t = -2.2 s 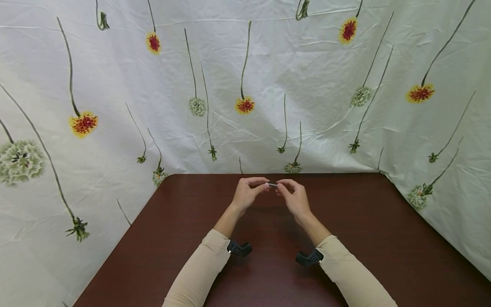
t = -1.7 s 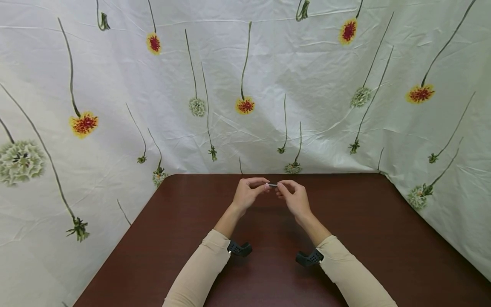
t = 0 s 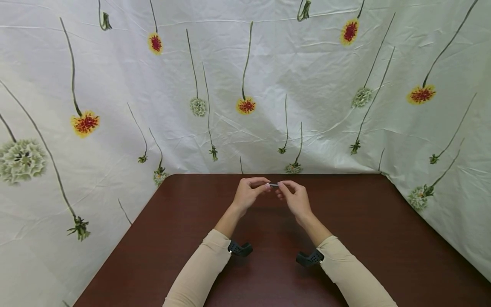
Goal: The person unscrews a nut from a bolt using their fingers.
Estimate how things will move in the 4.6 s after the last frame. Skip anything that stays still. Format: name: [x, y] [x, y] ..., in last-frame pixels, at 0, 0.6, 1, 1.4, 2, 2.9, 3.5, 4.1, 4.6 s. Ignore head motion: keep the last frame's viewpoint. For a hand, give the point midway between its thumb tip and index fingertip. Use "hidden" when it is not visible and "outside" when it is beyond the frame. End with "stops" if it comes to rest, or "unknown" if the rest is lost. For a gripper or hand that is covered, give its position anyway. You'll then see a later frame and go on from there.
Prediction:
metal bolt: [274, 185] [274, 185] [274, 185] [274, 185] [273, 184] [270, 187] [270, 202] [269, 210] [269, 211]
small metal nut: [279, 186] [279, 185] [280, 185] [280, 186] [280, 185] [284, 188] [285, 202] [287, 208] [287, 209]
left hand: [260, 183] [260, 183] [260, 183] [259, 183] [259, 183] [255, 186] [256, 201] [256, 208] [255, 210]
right hand: [268, 184] [269, 183] [268, 183] [268, 184] [268, 183] [273, 188] [274, 201] [276, 208] [275, 209]

